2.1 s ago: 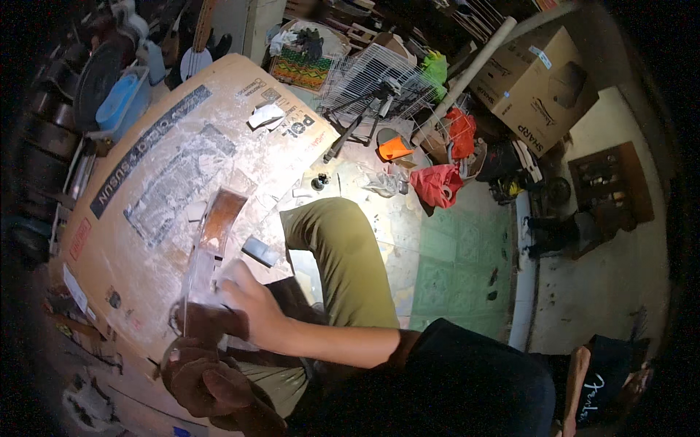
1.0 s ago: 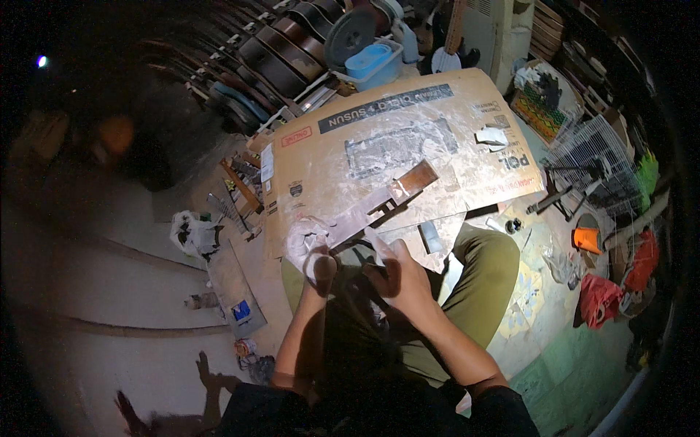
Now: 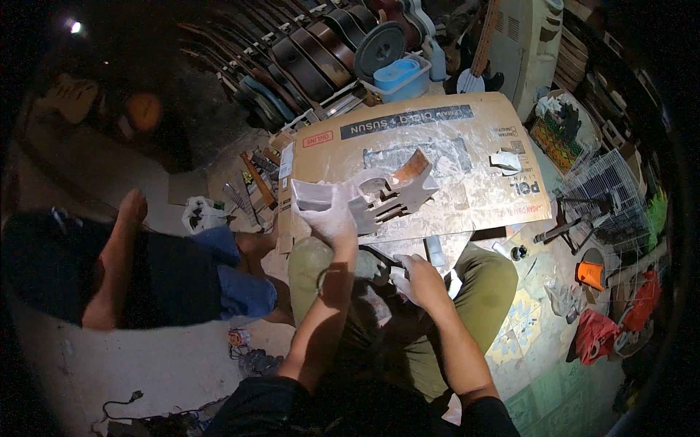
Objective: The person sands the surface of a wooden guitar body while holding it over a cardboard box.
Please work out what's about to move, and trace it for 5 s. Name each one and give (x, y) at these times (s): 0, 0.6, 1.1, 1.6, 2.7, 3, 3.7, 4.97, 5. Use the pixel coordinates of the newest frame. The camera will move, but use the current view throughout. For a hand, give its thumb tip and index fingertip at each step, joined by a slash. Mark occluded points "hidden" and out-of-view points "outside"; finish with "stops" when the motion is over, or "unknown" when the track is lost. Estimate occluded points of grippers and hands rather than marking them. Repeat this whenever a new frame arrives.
brown wooden guitar body: (372, 199) (371, 196) (371, 195) (368, 185) (367, 181) (368, 181) (368, 190) (354, 190) (354, 191)
folded white sandpaper: (399, 280) (403, 279) (399, 279) (395, 274) (391, 273) (391, 273) (398, 282) (379, 229) (379, 229)
left hand: (333, 186)/(302, 192) (302, 175)/(287, 171) (314, 177)/(300, 174) (290, 147)/(287, 138) (303, 146)/(288, 135) (304, 147)/(289, 135) (313, 174)/(291, 174) (335, 243)/(329, 251) (334, 243)/(328, 251)
right hand: (397, 277)/(401, 258) (398, 276)/(402, 257) (396, 280)/(401, 262) (395, 282)/(401, 268) (391, 280)/(398, 268) (391, 282)/(398, 267) (393, 279)/(401, 270) (370, 225)/(379, 227) (369, 227)/(378, 229)

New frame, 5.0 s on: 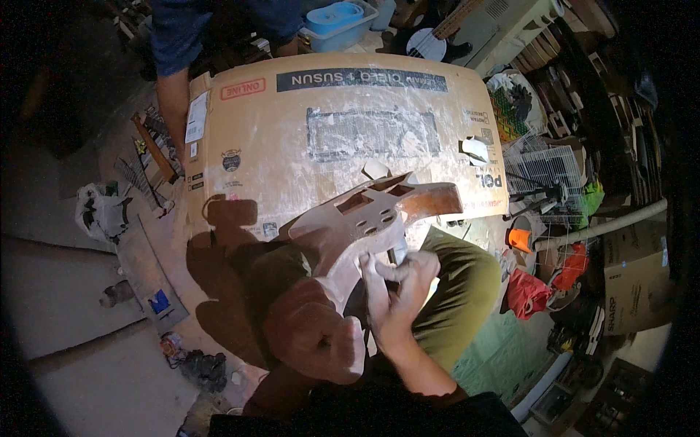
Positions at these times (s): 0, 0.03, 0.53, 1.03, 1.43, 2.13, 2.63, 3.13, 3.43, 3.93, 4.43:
brown wooden guitar body: (361, 224) (361, 225) (363, 221) (358, 226) (359, 223) (377, 248) (385, 253) (362, 210) (339, 187) (341, 191) (336, 183)
folded white sandpaper: (383, 263) (385, 267) (388, 250) (382, 263) (384, 265) (406, 284) (395, 283) (387, 282) stops
left hand: (354, 319)/(344, 329) (353, 320)/(343, 329) (376, 334)/(354, 341) (383, 329)/(362, 337) (370, 334)/(351, 331) (334, 301)/(328, 310) (315, 298)/(316, 304) (274, 196)/(236, 200) (293, 177)/(240, 191) (246, 152)/(203, 148) (259, 154)/(225, 148)
right hand: (366, 255)/(384, 263) (366, 260)/(386, 267) (369, 256)/(387, 263) (367, 250)/(387, 255) (368, 259)/(388, 265) (395, 278)/(408, 281) (361, 299)/(348, 264) (384, 278)/(383, 263) stops

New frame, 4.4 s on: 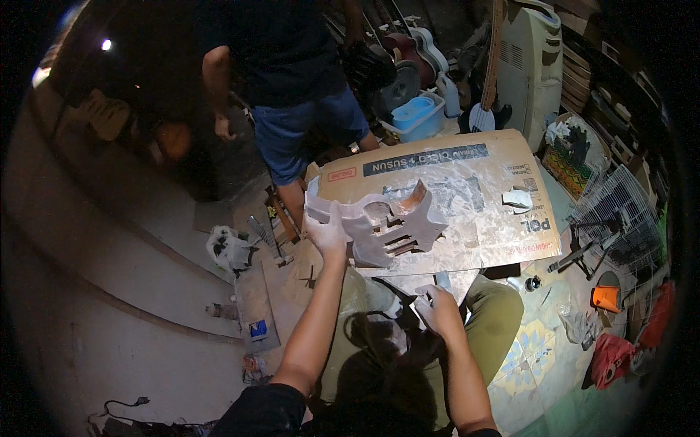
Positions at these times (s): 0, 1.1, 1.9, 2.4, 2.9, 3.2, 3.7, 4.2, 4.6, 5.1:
brown wooden guitar body: (383, 226) (385, 226) (387, 223) (384, 228) (380, 231) (380, 237) (364, 232) (358, 243) (344, 245) (353, 245)
folded white sandpaper: (422, 307) (423, 310) (420, 308) (422, 310) (390, 289) (359, 277) (415, 235) (399, 237) (388, 241) (409, 244)
left hand: (333, 203)/(318, 200) (360, 211)/(337, 207) (328, 204)/(340, 213) (351, 209)/(338, 210) (299, 199)/(315, 208) (297, 218)/(312, 227) (295, 205)/(288, 197) (319, 232)/(293, 227) (318, 236)/(283, 227) (325, 231)/(289, 223)
right hand: (419, 303)/(421, 291) (418, 305)/(421, 294) (416, 307)/(420, 300) (417, 309)/(418, 300) (390, 292)/(391, 263) (365, 279)/(362, 239) (404, 230)/(422, 201) (390, 243)/(401, 224) (382, 248)/(390, 230) (396, 247)/(404, 231)

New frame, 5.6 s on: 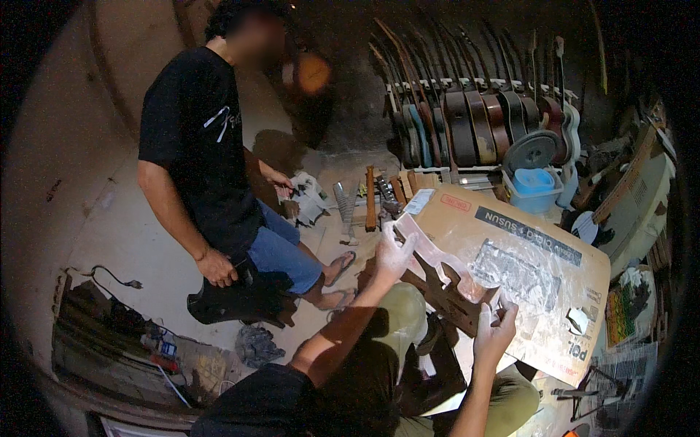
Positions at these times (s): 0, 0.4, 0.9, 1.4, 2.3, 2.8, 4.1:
brown wooden guitar body: (448, 284) (458, 289) (468, 299) (471, 281) (473, 288) (472, 275) (471, 314)
folded white sandpaper: (498, 312) (511, 319) (512, 356) (463, 319) (469, 326) (470, 321) (492, 322)
left hand: (414, 238)/(400, 225) (414, 237)/(417, 226) (428, 272)/(428, 263) (431, 283)/(434, 292) (412, 309)/(425, 306) (425, 303)/(424, 308) (369, 242)/(366, 244)
right hand: (485, 309)/(499, 299) (501, 313)/(514, 302) (511, 350)/(520, 341) (460, 318)/(466, 318) (461, 317)/(469, 319) (464, 321)/(471, 320) (487, 329)/(497, 319)

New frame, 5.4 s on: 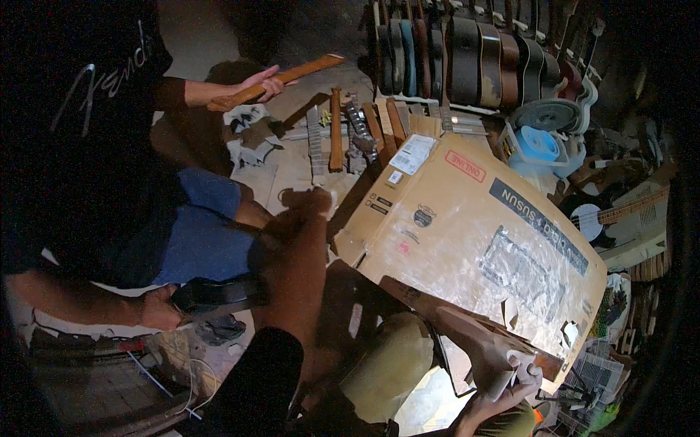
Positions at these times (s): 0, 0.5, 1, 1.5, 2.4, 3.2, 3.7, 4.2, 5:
brown wooden guitar body: (490, 344) (486, 353) (485, 357) (495, 373) (509, 372) (524, 362) (535, 362) (528, 364) (507, 393)
folded white sandpaper: (517, 367) (504, 367) (501, 370) (486, 368) (493, 384) (500, 378) (496, 388) (499, 390) (429, 433)
left hand: (331, 193)/(321, 191) (342, 187)/(318, 170) (486, 240)/(472, 194) (485, 393)/(470, 391) (461, 404)/(463, 391) (473, 422)/(457, 418) (495, 401)/(470, 407) (474, 422)/(458, 417) (456, 396)/(429, 407)
right hand: (508, 368)/(521, 367) (501, 359)/(504, 368) (496, 361)/(501, 370) (480, 366)/(491, 365) (485, 377)/(492, 384) (491, 369)/(499, 380) (490, 375)/(496, 385) (499, 375)/(503, 384) (424, 432)/(435, 409)

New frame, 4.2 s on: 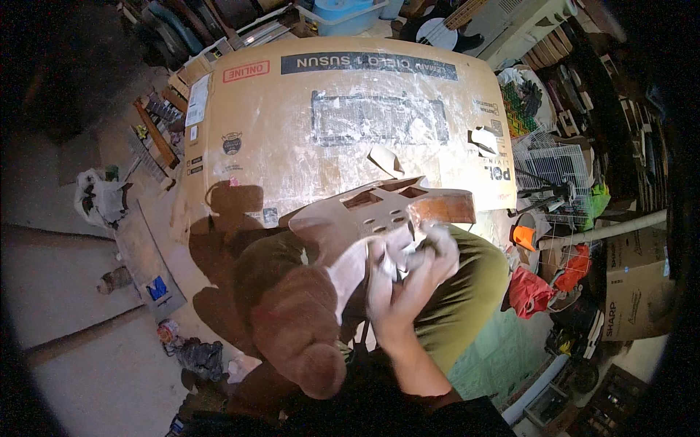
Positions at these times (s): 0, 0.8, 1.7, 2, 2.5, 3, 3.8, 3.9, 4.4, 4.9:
brown wooden guitar body: (366, 219) (391, 263) (379, 250) (377, 237) (376, 228) (370, 221) (365, 223) (368, 224) (367, 222) (374, 228)
folded white sandpaper: (394, 258) (369, 343) (374, 295) (366, 286) (365, 305) (362, 291) (367, 306) (371, 301) (365, 296) (375, 308)
left hand: (302, 355)/(324, 338) (302, 313)/(307, 333) (328, 362)/(341, 344) (334, 364)/(341, 357) (347, 396)/(357, 368) (363, 384)/(371, 366) (354, 383)/(365, 375) (350, 378)/(368, 374) (364, 388)/(371, 376) (344, 430)/(363, 407)
right hand: (379, 241)/(392, 248) (363, 345)/(346, 319) (361, 325)/(369, 296) (366, 321)/(364, 285) (377, 325)/(358, 298) (368, 317)/(355, 292) (364, 327)/(360, 308) (365, 322)/(361, 303) (366, 325)/(358, 305) (382, 331)/(368, 314)

